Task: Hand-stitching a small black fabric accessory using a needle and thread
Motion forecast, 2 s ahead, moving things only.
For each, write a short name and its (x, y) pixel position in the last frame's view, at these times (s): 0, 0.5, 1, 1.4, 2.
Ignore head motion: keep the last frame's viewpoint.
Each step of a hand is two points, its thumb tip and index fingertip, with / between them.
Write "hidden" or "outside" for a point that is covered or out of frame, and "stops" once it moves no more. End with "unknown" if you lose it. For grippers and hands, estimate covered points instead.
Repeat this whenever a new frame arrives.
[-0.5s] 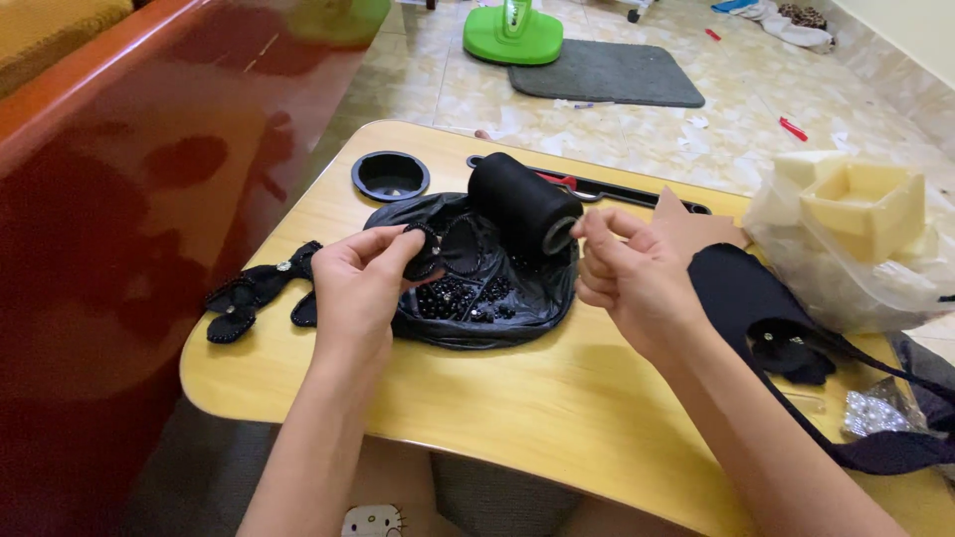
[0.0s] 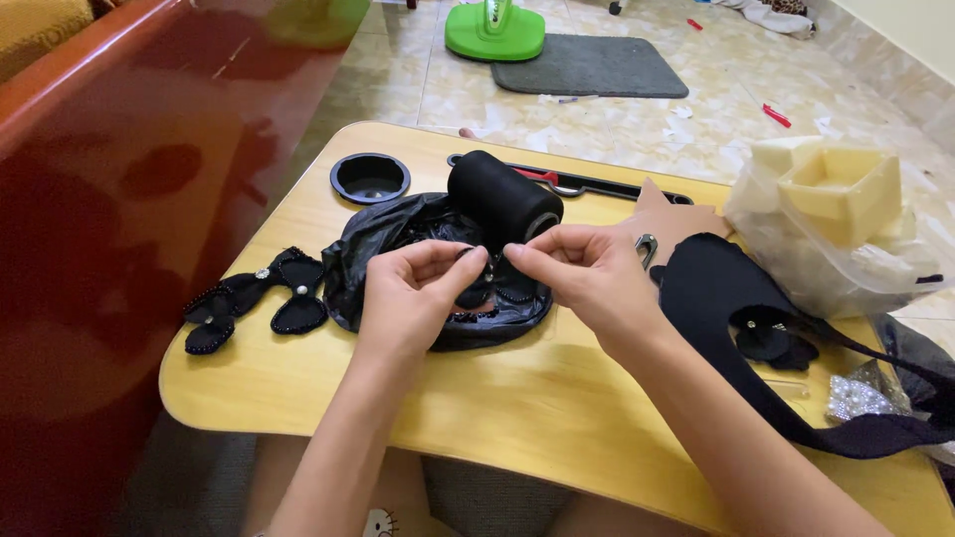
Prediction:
small black fabric bow: (486, 277) (507, 262) (467, 238) (435, 221) (466, 233)
sewing needle with thread: hidden hidden (548, 187) (562, 189) (484, 239)
left hand: (486, 253)/(477, 249) (442, 242)/(447, 211) (475, 250)/(454, 251) (438, 225)/(435, 240) (462, 228)/(462, 250)
right hand: (512, 253)/(515, 257) (530, 240)/(533, 247) (595, 168)/(558, 190) (587, 191)/(574, 192) (500, 253)/(499, 242)

